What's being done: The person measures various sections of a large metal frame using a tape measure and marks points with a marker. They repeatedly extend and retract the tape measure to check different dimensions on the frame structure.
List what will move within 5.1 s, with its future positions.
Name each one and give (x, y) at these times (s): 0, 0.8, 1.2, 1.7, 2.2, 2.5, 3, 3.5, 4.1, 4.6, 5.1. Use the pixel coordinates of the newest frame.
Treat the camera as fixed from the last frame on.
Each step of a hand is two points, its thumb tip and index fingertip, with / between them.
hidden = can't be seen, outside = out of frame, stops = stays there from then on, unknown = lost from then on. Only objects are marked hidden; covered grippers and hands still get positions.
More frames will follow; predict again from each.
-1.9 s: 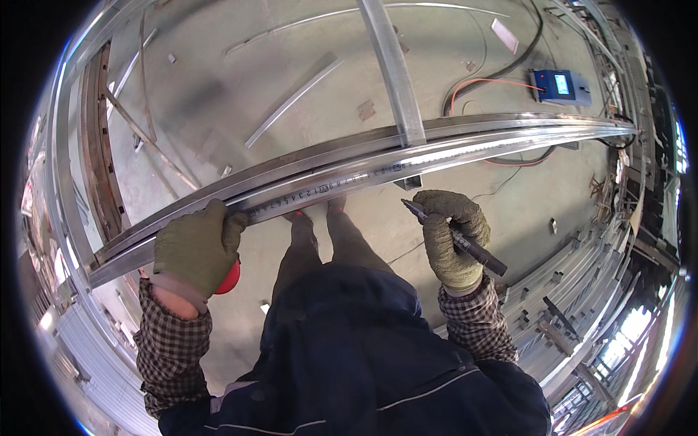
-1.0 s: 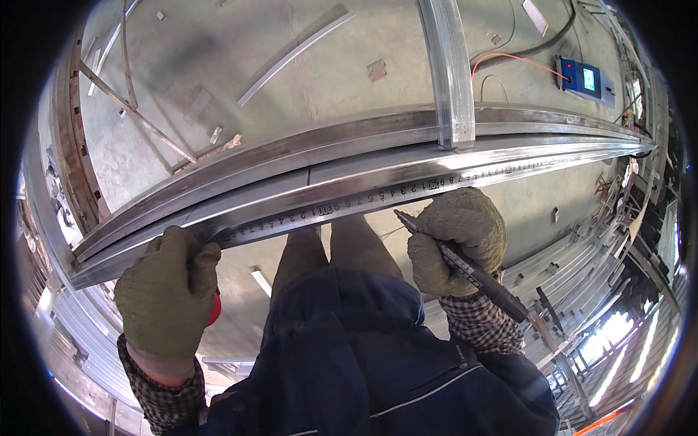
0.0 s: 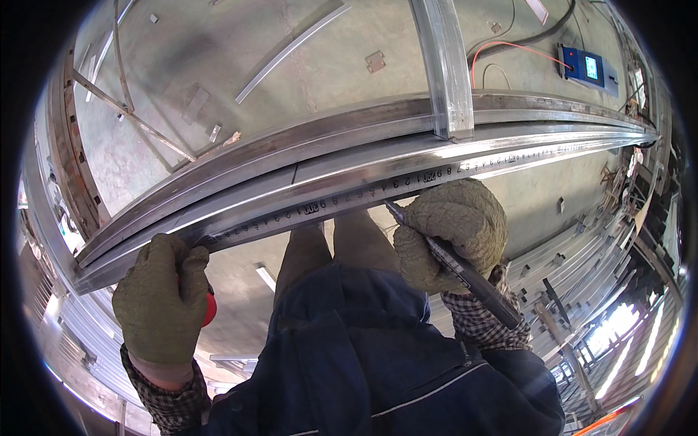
red tape measure: (207, 306) (207, 305) (202, 301) (172, 297) (244, 327) (305, 317) (480, 290) (578, 215) (611, 174) (632, 178) (641, 156)
black marker pen: (454, 263) (462, 263) (481, 253) (507, 275) (477, 313) (497, 286) (533, 279) (560, 272) (595, 232) (638, 192) (651, 149)
left hand: (190, 252)/(181, 251) (197, 248)/(182, 254) (194, 243)/(185, 243) (200, 252)/(200, 222) (287, 303)/(291, 289) (353, 298)/(356, 275) (514, 268)/(501, 262) (591, 206)/(584, 208) (619, 170)/(612, 168) (636, 170)/(632, 173) (643, 151)/(636, 150)
right hand: (399, 229)/(408, 216) (402, 222)/(418, 212) (429, 227)/(445, 221) (494, 250)/(501, 231) (483, 299)/(491, 282) (504, 279)/(509, 260) (540, 274)/(540, 259) (567, 265)/(565, 256) (600, 225)/(596, 220) (640, 185)/(641, 180) (652, 144)/(653, 139)

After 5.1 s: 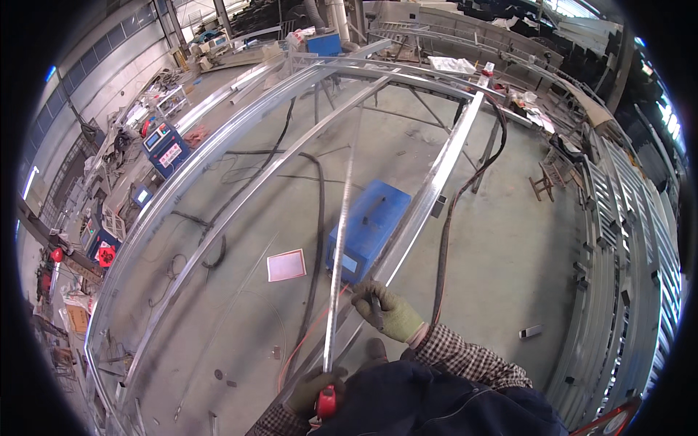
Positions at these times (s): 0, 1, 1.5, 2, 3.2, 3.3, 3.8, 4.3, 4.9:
red tape measure: (326, 401) (346, 350) (348, 277) (344, 250) (345, 254) (345, 253) (340, 291) (315, 374) outside
black marker pen: (374, 306) (347, 209) (328, 162) (328, 155) (330, 158) (331, 158) (328, 162) (325, 167) (223, 280)
left hand: (333, 378)/(344, 375) (349, 370)/(357, 371) (342, 257)/(349, 261) (338, 230)/(346, 236) (339, 232)/(345, 237) (339, 231)/(345, 236) (328, 260)/(336, 270) (300, 348)/(302, 350) (257, 418)/(263, 415)
right hand: (359, 304)/(357, 290) (338, 208)/(339, 196) (324, 158)/(323, 153) (323, 152)/(322, 148) (326, 156)/(324, 152) (326, 156)/(324, 152) (333, 169)/(332, 164) (311, 165)/(309, 155) (212, 283)/(204, 272)

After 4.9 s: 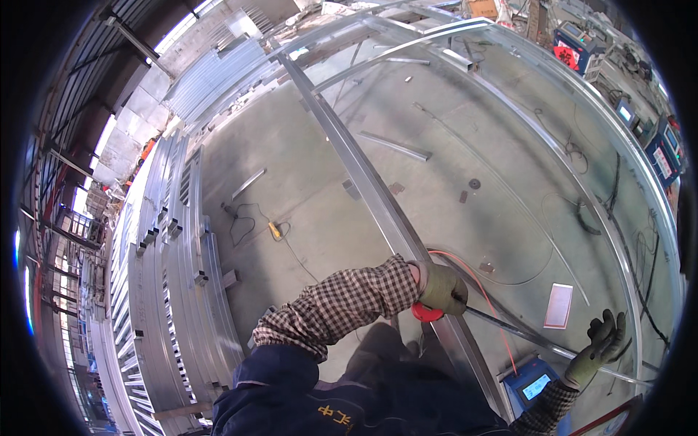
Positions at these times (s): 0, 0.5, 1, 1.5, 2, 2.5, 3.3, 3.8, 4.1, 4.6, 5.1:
red tape measure: (428, 311) (364, 222) (300, 156) (280, 108) (280, 98) stops
black marker pen: (605, 341) (548, 260) (408, 143) (341, 89) (314, 110) stops
left hand: (460, 313)/(456, 307) (386, 217)/(391, 217) (315, 147)/(323, 149) (293, 101)/(297, 104) (295, 93)/(295, 96) stops
right hand: (610, 330)/(620, 314) (554, 240)/(566, 224) (410, 126)/(422, 111) (347, 81)/(353, 72) (327, 105)/(331, 98) stops

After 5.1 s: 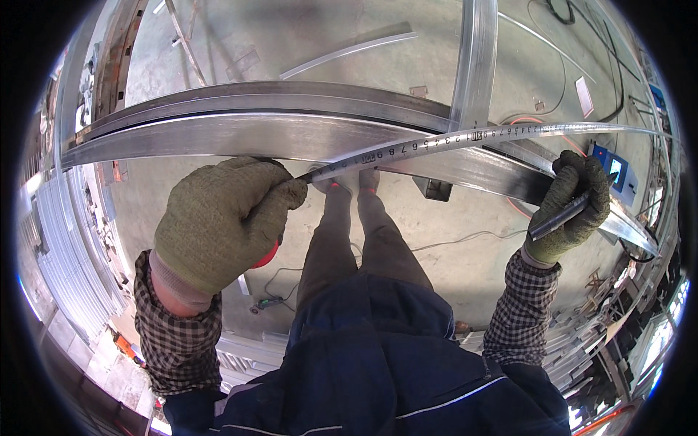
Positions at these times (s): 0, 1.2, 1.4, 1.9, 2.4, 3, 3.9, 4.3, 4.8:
red tape measure: (265, 253) (263, 250) (261, 243) (258, 208) (291, 256) (246, 322) (215, 344) (182, 341) (145, 304)
black marker pen: (560, 217) (553, 213) (553, 200) (556, 187) (540, 242) (592, 204) (250, 110) (62, 148) (48, 194)
left hand: (290, 194)/(289, 186) (290, 190)/(289, 189) (292, 184)/(287, 185) (288, 165)/(284, 166) (339, 237)/(346, 232) (276, 313)/(289, 289) (207, 333)/(217, 318) (168, 325)/(176, 318) (140, 300)/(138, 293)
right hand: (571, 171)/(587, 159) (562, 167)/(580, 163) (556, 161)/(571, 154) (552, 161)/(570, 145) (536, 224)/(555, 214) (606, 201)/(607, 199) (500, 47)/(526, 33) (49, 160)/(57, 112) (49, 228)/(47, 219)

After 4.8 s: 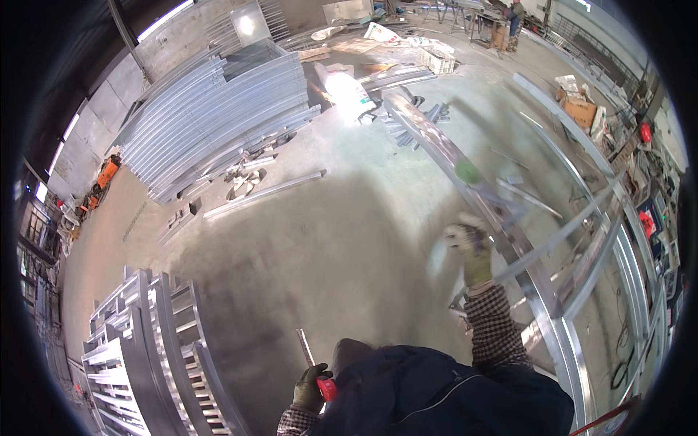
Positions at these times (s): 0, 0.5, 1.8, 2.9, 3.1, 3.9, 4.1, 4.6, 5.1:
red tape measure: (326, 388) (284, 227) (380, 60) (494, 64) (509, 67) (547, 82) (562, 84) (592, 110) (624, 148)
black marker pen: (538, 278) (407, 154) (407, 63) (510, 71) (532, 87) (552, 95) (569, 98) (600, 121) (633, 157)
left hand: (325, 377)/(325, 368) (281, 208)/(287, 211) (391, 58)/(390, 64) (501, 65)/(501, 68) (518, 70)/(517, 73) (552, 86)/(549, 89) (567, 89)/(564, 93) (597, 115)/(593, 116) (630, 153)/(629, 156)
right hand: (460, 231)/(463, 219) (397, 149)/(400, 140) (404, 63)/(408, 59) (507, 71)/(511, 69) (528, 84)/(532, 84) (549, 94)/(556, 97) (565, 97)/(574, 100) (596, 116)/(601, 120) (629, 151)/(629, 162)

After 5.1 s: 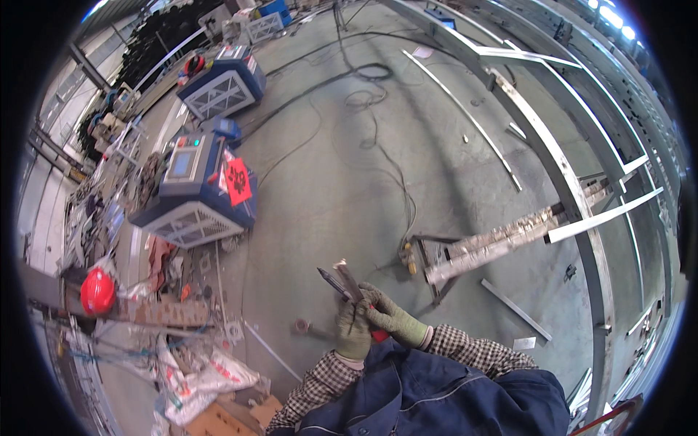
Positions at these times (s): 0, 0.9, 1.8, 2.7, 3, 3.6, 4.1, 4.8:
red tape measure: (378, 334) (365, 116) (378, 57) (365, 15) (371, 7) outside outside outside
black marker pen: (336, 286) hidden (311, 31) (359, 12) (373, 2) outside outside outside
left hand: (360, 303)/(369, 297) (241, 73)/(247, 74) (316, 27)/(315, 27) (362, 10)/(363, 14) (375, 1)/(375, 4) outside outside outside
right hand: (366, 312)/(363, 286) (359, 131)/(362, 140) (376, 54)/(375, 58) (364, 15)/(362, 17) (373, 6)/(370, 9) (387, 6)/(384, 10) outside outside

